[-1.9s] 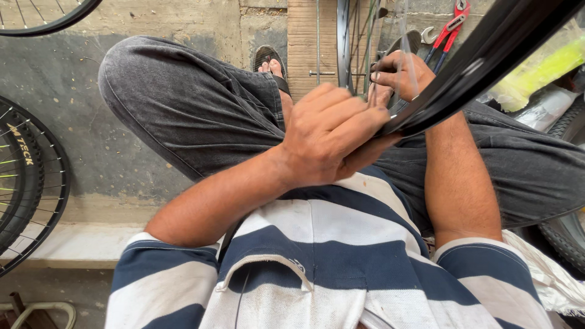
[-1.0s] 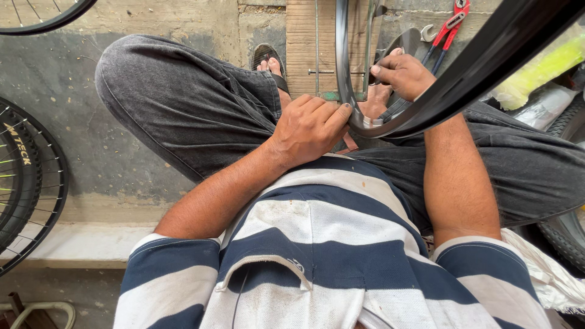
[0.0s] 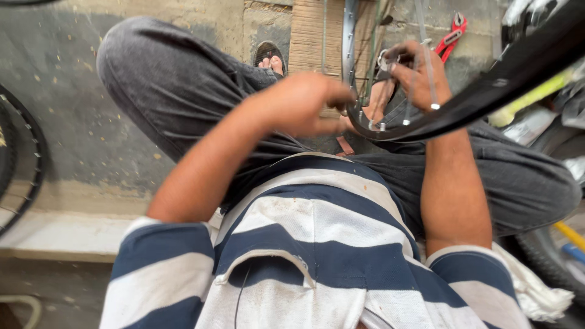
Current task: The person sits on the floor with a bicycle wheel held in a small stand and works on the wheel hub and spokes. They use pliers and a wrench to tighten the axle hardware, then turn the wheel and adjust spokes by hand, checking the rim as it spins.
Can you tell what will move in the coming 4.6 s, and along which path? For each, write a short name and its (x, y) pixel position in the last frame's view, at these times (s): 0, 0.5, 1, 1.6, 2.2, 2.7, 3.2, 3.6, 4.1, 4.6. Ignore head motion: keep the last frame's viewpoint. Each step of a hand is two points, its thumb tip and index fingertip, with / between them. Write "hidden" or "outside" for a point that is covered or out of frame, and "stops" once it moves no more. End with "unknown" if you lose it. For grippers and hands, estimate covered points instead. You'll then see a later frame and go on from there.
black spoked bicycle wheel: (443, 55) (461, 45) (466, 41) (487, 11) (467, 30) (457, 38) (467, 35) (475, 12) (469, 26) (450, 45)
small round silver spoke wrench: (385, 60) (371, 78) (370, 84) (371, 74) (372, 62) (375, 83) (379, 93) (384, 102) (390, 109) (366, 81)
left hand: (339, 126)/(349, 102) (380, 41)/(379, 34) (380, 68)/(386, 51) (396, 73)/(377, 63) (378, 78)/(384, 58) (377, 95)/(375, 71) (389, 83)/(373, 65) (393, 110)/(390, 95) (377, 109)/(405, 93) (373, 88)/(375, 67)
right hand: (392, 68)/(388, 55) (375, 82)/(373, 65) (372, 91)/(374, 75) (371, 119)/(380, 109) (391, 132)/(400, 123) (397, 139)/(408, 123) (368, 117)/(376, 107) (389, 130)/(396, 119) (402, 134)/(409, 121) (403, 135)/(414, 124)

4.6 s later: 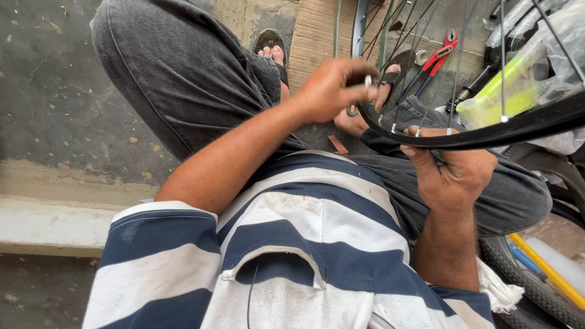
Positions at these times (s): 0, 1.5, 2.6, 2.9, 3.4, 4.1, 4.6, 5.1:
black spoked bicycle wheel: (462, 59) (494, 17) (477, 42) (490, 34) (437, 42) (459, 64) (433, 70) (434, 71)
small round silver spoke wrench: (368, 83) (387, 107) (373, 91) (388, 108) (353, 79) (392, 55) (394, 61) hidden
left hand: (375, 91)/(378, 70) (389, 115)/(398, 105) (390, 96)/(366, 77) (390, 119)/(404, 92) (350, 87)/(359, 65) (380, 150)/(393, 129) (339, 128)/(348, 111) (341, 129)/(350, 111)
right hand: (407, 140)/(418, 130) (396, 136)/(400, 128) (383, 130)/(392, 122) (419, 133)/(428, 124) (368, 86)/(375, 61) (383, 61)/(394, 41) (390, 64)/(394, 49) (368, 84)/(367, 83)

